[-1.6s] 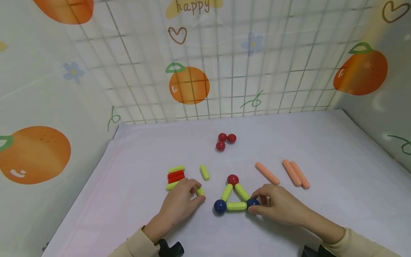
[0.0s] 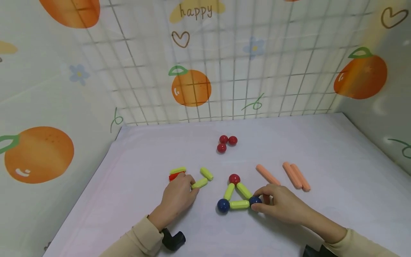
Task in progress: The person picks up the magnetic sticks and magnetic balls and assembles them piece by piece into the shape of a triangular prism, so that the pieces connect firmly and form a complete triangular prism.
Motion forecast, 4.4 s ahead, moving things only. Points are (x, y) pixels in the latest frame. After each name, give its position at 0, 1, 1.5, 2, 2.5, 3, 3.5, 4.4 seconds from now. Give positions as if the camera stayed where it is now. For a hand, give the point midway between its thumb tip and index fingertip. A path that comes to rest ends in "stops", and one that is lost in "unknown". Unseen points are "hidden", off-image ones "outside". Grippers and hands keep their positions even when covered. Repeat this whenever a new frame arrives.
triangular frame of magnetic sticks and balls: (238, 196) (238, 196) (238, 196) (237, 196) (242, 195) (251, 199) (249, 197) (242, 193)
short yellow-green magnetic stick: (200, 183) (216, 189) (224, 192) (226, 194) (236, 200) (255, 207) (256, 204) (253, 197)
short yellow-green magnetic stick: (206, 173) (206, 173) (206, 173) (206, 173) (206, 173) (207, 174) (202, 183) (213, 184)
left hand: (195, 188) (214, 192) (224, 196) (224, 199) (227, 200) (204, 176) (199, 184) (211, 187)
right hand: (250, 201) (250, 201) (250, 201) (250, 199) (256, 190) (260, 184) (261, 188) (254, 207)

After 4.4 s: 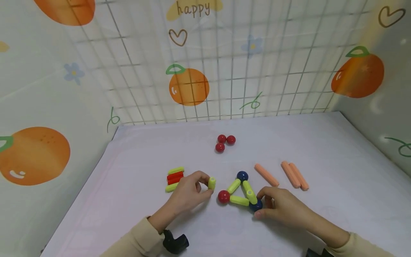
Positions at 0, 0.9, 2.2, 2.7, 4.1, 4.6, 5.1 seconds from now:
triangular frame of magnetic sticks and balls: (241, 193) (237, 190) (223, 186) (223, 186) (219, 184) stops
short yellow-green magnetic stick: (252, 197) (251, 190) (233, 182) (236, 182) (235, 179) stops
short yellow-green magnetic stick: (211, 184) (219, 190) (206, 185) (208, 185) (205, 183) stops
red magnetic ball: (231, 140) (231, 140) (231, 140) (231, 140) (231, 140) (229, 140) (238, 145)
left hand: (210, 186) (220, 192) (208, 190) (209, 190) (206, 190) stops
right hand: (253, 206) (251, 197) (237, 191) (237, 190) (233, 140) (228, 142) (237, 148)

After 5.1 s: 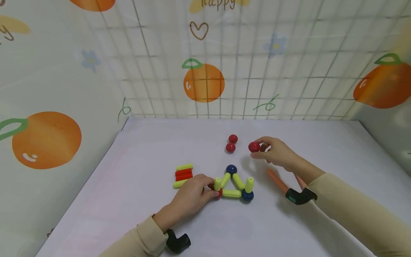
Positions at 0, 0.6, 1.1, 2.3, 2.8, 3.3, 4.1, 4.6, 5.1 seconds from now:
triangular frame of magnetic sticks and balls: (232, 187) (239, 186) (243, 186) stops
short yellow-green magnetic stick: (218, 184) (225, 183) (228, 182) stops
red magnetic ball: (254, 147) (270, 172) (271, 176) (271, 178) stops
red magnetic ball: (231, 148) (231, 148) (231, 148) (231, 148) (231, 148) (232, 146) (230, 148) (225, 161) (235, 173)
left hand: (217, 192) (224, 191) (228, 190) (226, 186) (223, 151) (230, 148) (229, 149) (222, 162) (232, 174)
right hand: (250, 150) (262, 176) (262, 179) (261, 183) stops

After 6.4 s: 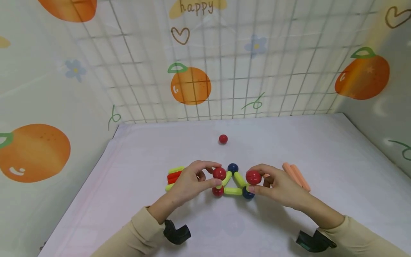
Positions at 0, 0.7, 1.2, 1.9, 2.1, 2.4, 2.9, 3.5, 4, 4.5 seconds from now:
long peach magnetic stick: (301, 178) (300, 177) (303, 178) (304, 176) (300, 174) (289, 169) (247, 195) (239, 190) stops
right hand: (246, 182) (298, 180) (305, 184) (309, 183) (304, 181) (294, 180) (255, 202) (246, 200) (248, 198) (248, 191)

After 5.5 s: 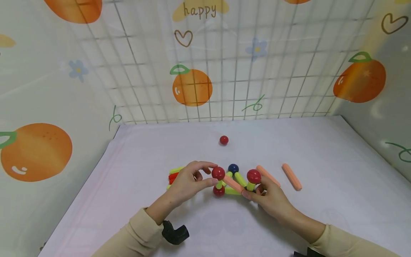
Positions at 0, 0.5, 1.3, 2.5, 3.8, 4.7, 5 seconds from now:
short yellow-green magnetic stick: hidden hidden hidden (176, 186) (232, 164) (236, 173) (236, 175)
left hand: (216, 173) (216, 174) (207, 171) (173, 189) (226, 168) (230, 175) (231, 176)
right hand: (243, 188) (243, 188) (249, 177) stops

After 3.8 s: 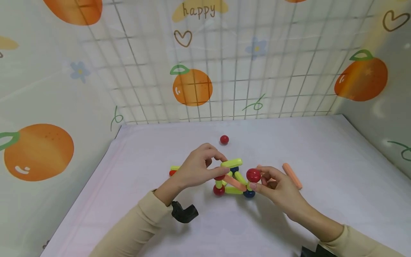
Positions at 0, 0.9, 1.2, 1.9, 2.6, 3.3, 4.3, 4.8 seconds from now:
triangular frame of magnetic sticks and balls: (234, 184) (234, 184) (234, 184) (234, 184) (234, 185) (226, 182) (231, 179) (232, 179)
short yellow-green magnetic stick: (250, 186) (250, 186) (250, 186) (250, 186) (250, 187) (239, 165) (236, 158) (236, 158)
short yellow-green magnetic stick: (219, 183) (219, 183) (219, 183) (219, 184) (220, 185) (228, 190) (243, 184) (245, 183)
red magnetic ball: (253, 176) (253, 175) (253, 175) (253, 175) (253, 177) (240, 154) (238, 148) (238, 148)
red magnetic ball: (219, 176) (219, 176) (219, 176) (219, 173) (218, 173) (228, 180) (247, 173) (249, 172)
long peach magnetic stick: (236, 183) (236, 183) (236, 183) (236, 183) (236, 185) (236, 176) (238, 168) (239, 167)
short yellow-green magnetic stick: (231, 163) (235, 172) (236, 174) (236, 175) (236, 175) (235, 166) (242, 159) (242, 158)
left hand: (226, 167) (229, 174) (230, 175) (226, 175) (218, 175) (222, 182) (177, 180) (177, 183)
right hand: (250, 176) (250, 176) (250, 176) (249, 179) (246, 193) (245, 178) (245, 174) (247, 173)

